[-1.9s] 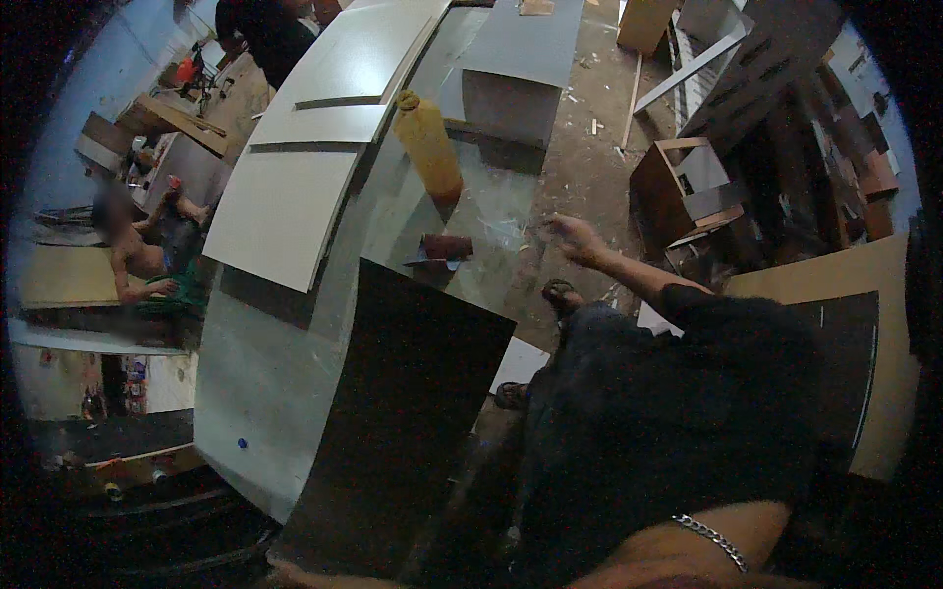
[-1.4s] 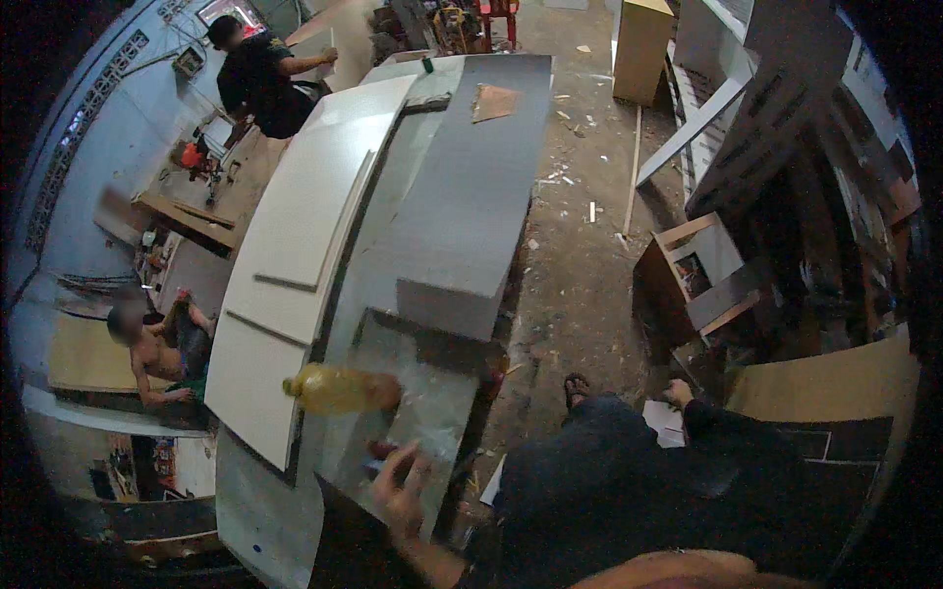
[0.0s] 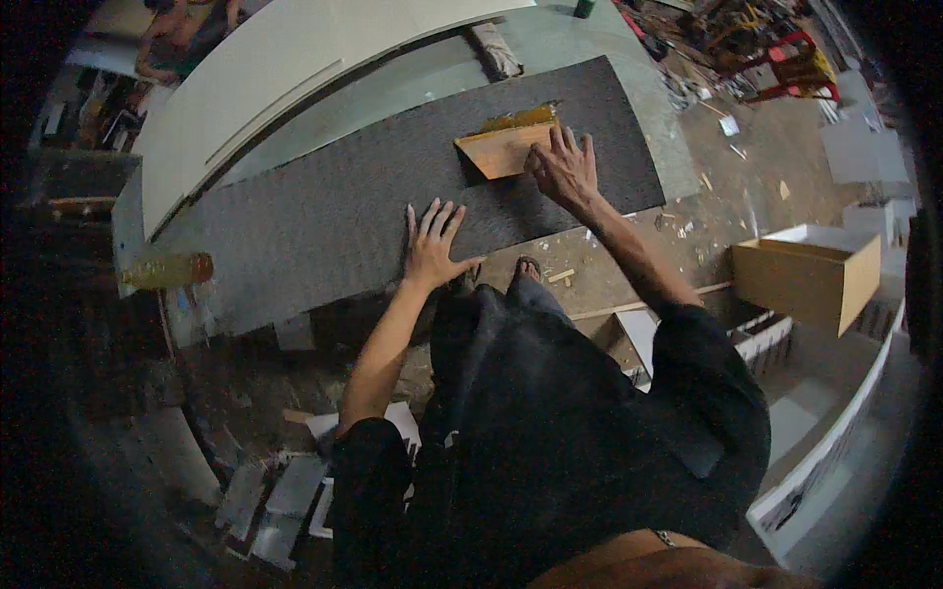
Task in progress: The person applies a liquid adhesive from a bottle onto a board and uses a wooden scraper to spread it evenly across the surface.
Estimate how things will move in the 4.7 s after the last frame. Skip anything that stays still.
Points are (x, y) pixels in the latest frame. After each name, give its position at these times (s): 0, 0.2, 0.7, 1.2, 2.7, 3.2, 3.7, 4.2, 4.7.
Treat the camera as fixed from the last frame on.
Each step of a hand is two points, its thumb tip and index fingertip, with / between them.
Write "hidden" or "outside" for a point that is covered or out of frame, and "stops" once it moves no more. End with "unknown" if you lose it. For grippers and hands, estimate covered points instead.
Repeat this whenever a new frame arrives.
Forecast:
wooden scraper: (504, 150) (517, 154) (575, 214) (347, 199) (239, 201) (230, 237) (241, 270) (181, 270) (325, 251)
long gray laminate sheet: (420, 191) (420, 191) (420, 191) (420, 191) (420, 191) (420, 191) (420, 191) (420, 191) (393, 186)
left hand: (483, 259)/(461, 206) (488, 252)/(469, 201) (505, 253)/(483, 194) (267, 315)/(255, 302) (284, 331)/(271, 307) (288, 329)/(283, 307) (286, 334)/(284, 315) (289, 354)/(293, 333) (335, 295)/(347, 295)
right hand: (545, 161)/(534, 138) (544, 190)/(530, 173) (624, 198)/(615, 192) (420, 216)/(410, 186) (264, 180)/(264, 172) (264, 219)/(264, 209) (277, 246)/(276, 241) (231, 252)/(232, 238) (383, 243)/(374, 227)

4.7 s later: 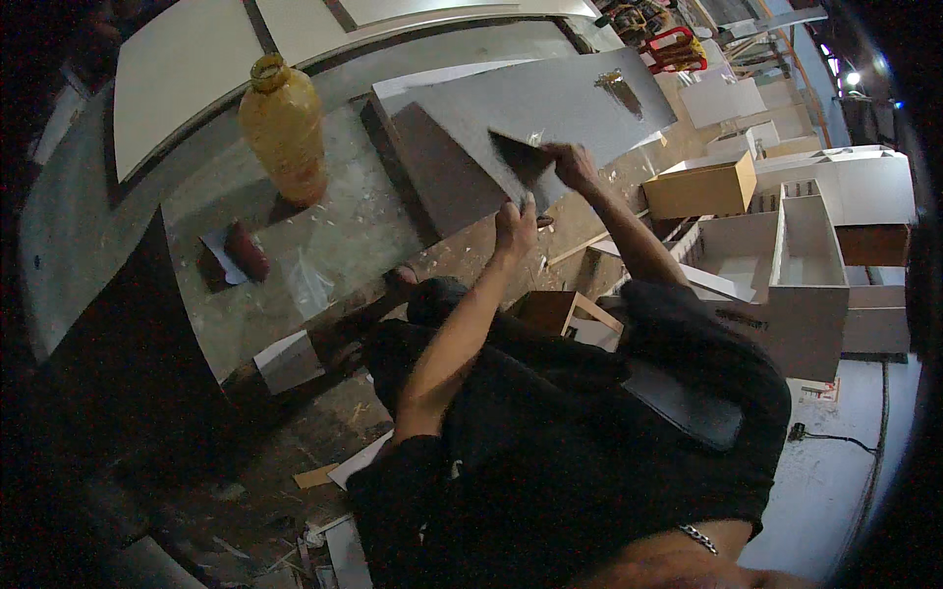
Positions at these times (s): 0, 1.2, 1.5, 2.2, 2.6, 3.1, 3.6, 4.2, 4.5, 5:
wooden scraper: (522, 156) (395, 93) (405, 107) outside (692, 142) (672, 197) (638, 89) (610, 92) (633, 100) (636, 61)
long gray laminate sheet: (538, 118) (577, 117) (577, 117) (577, 117) (577, 117) (577, 117) (577, 117) (586, 124) (590, 118) (605, 107)
left hand: (534, 201)/(524, 209) (494, 221)/(472, 192) (478, 217)/(470, 192) (479, 213)/(466, 188) (509, 269)/(498, 247) (608, 214)/(602, 207) (581, 63)/(567, 50) (572, 70)/(563, 65) (576, 69)/(569, 63) (598, 67)/(590, 57)
right hand: (559, 157)/(541, 145) (389, 81)/(385, 77) (386, 83)/(380, 79) (482, 81)/(474, 71) (647, 196)/(641, 191) (673, 207)/(664, 200) (654, 103)/(647, 86) (626, 98)/(617, 88) (653, 98)/(644, 93) (653, 65)/(643, 56)

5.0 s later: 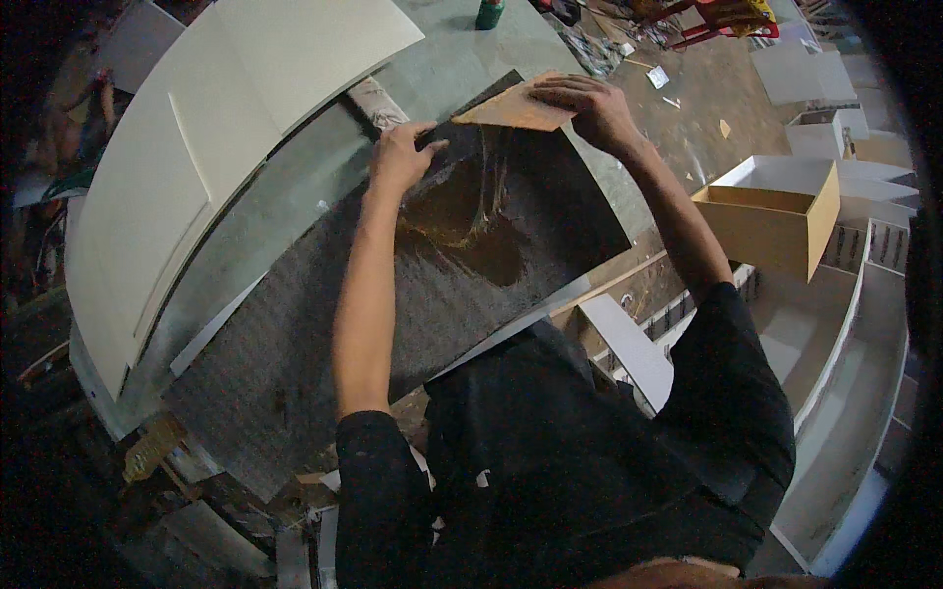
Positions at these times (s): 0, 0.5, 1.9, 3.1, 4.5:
wooden scraper: (516, 107) (512, 124) (531, 126) (524, 137) (513, 131)
right hand: (566, 100)/(534, 89) (541, 128)/(522, 106) (559, 126)/(544, 110) (549, 139)/(536, 121) (541, 135)/(529, 117)

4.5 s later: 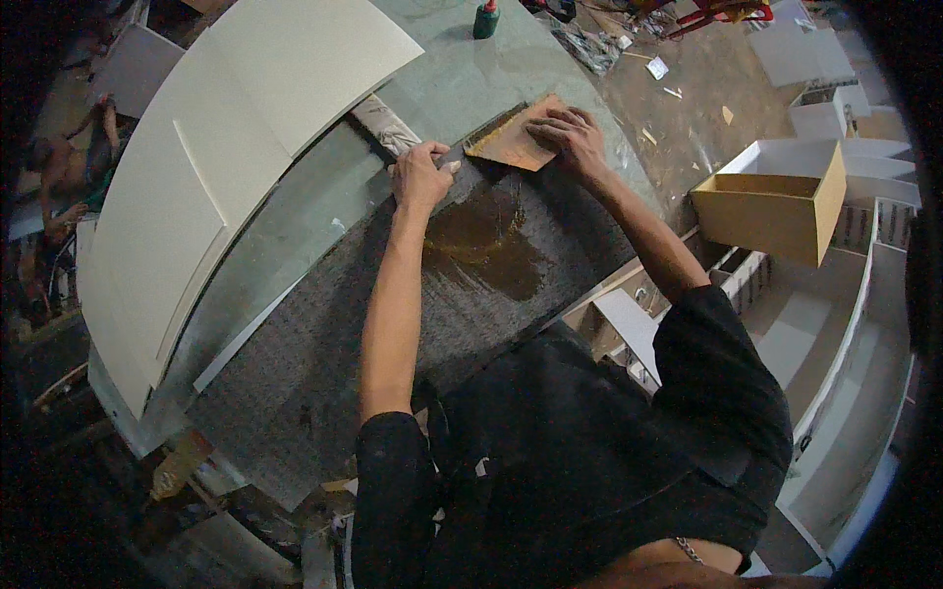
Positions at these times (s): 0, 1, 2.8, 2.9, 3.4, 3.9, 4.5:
wooden scraper: (517, 138) (533, 226) (515, 157) (514, 152) (500, 151) (510, 153) (568, 232)
long gray laminate sheet: (420, 292) (396, 301) (401, 309) (402, 308) (397, 310) (395, 306) (410, 313)
left hand: (454, 164)/(444, 149) (434, 175)/(425, 150) (597, 289)/(607, 261) (597, 289)/(608, 261) (596, 288)/(607, 260) (593, 289)/(605, 267) (552, 320)/(556, 312)
right hand: (545, 141)/(531, 123) (556, 242)/(547, 216) (556, 155)/(530, 141) (555, 151)/(529, 137) (541, 151)/(518, 138) (548, 143)/(530, 135) (601, 226)/(576, 220)

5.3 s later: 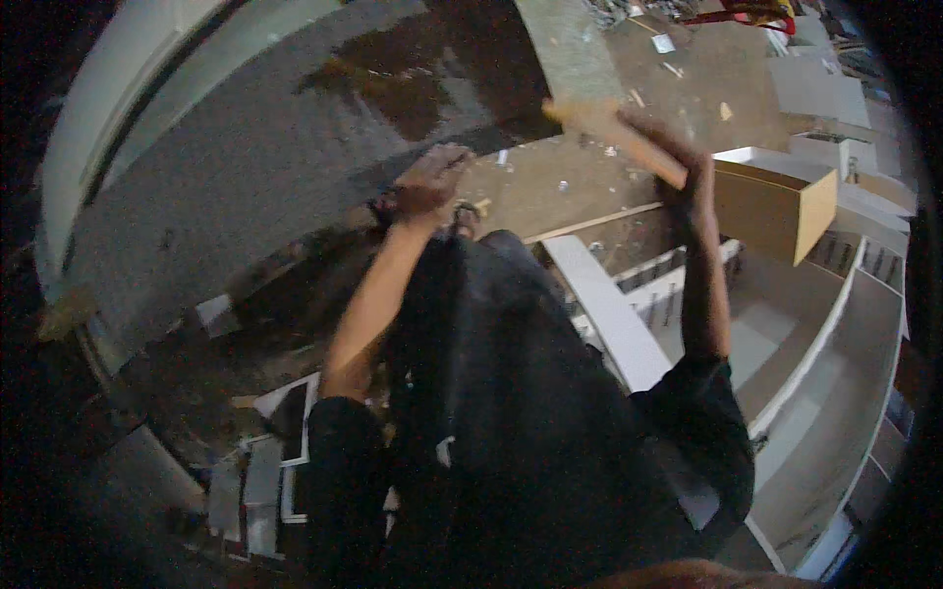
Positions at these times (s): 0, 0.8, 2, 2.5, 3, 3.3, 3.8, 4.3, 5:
wooden scraper: (611, 133) (421, 12) (440, 20) (461, 89) (516, 201) (500, 143) (376, 25) (377, 39) (374, 23)
long gray laminate sheet: (302, 155) (295, 165) (284, 152) (273, 152) (281, 150) (275, 140) (286, 151) stops
left hand: (460, 176)/(470, 157) (472, 187)/(495, 167) (468, 181)/(490, 166) (446, 177)/(453, 168) (404, 178)/(384, 149) (395, 193)/(374, 135) (410, 204)/(392, 138) stops
right hand: (648, 155)/(623, 118) (453, 17)/outside (479, 16)/(464, 5) (514, 86)/(494, 75) (568, 193)/(547, 183) (544, 169)/(514, 132) (418, 23)/(392, 2) (416, 39)/(400, 15) (409, 25)/(394, 8)

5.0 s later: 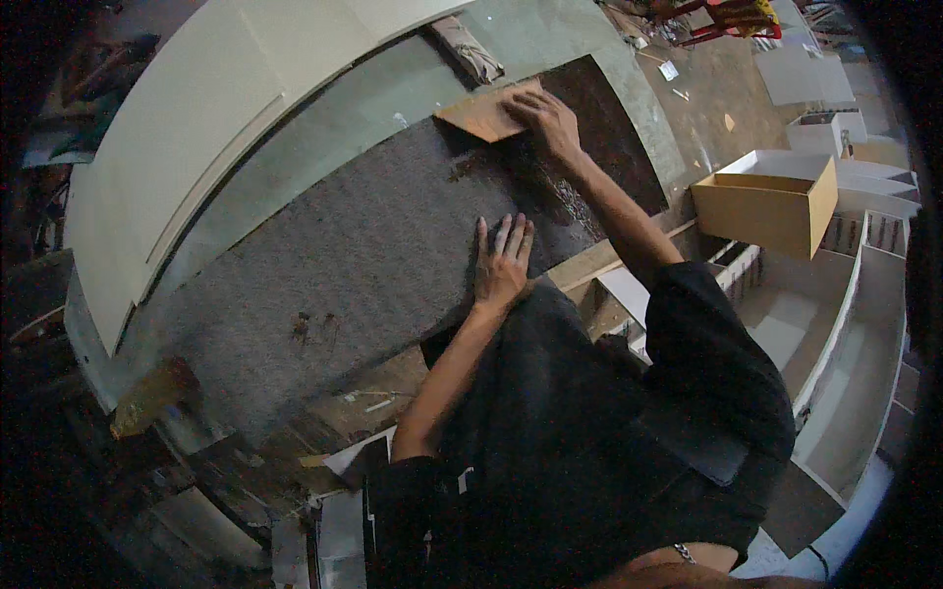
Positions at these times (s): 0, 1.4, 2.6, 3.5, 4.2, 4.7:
wooden scraper: (488, 113) (529, 191) (456, 123) (457, 119) (536, 248) (627, 247)
long gray laminate sheet: (413, 236) (406, 240) (398, 236) (392, 241) stops
left hand: (540, 275)/(528, 224) (540, 277)/(521, 243) (511, 291)/(514, 256) (514, 286)/(515, 255) (505, 280)/(482, 241) (499, 296)/(470, 230)
right hand: (521, 118)/(505, 100) (570, 187)/(548, 174) (497, 125)/(472, 104) (501, 117)/(480, 103) (576, 243)/(556, 232) (615, 274)/(614, 243)

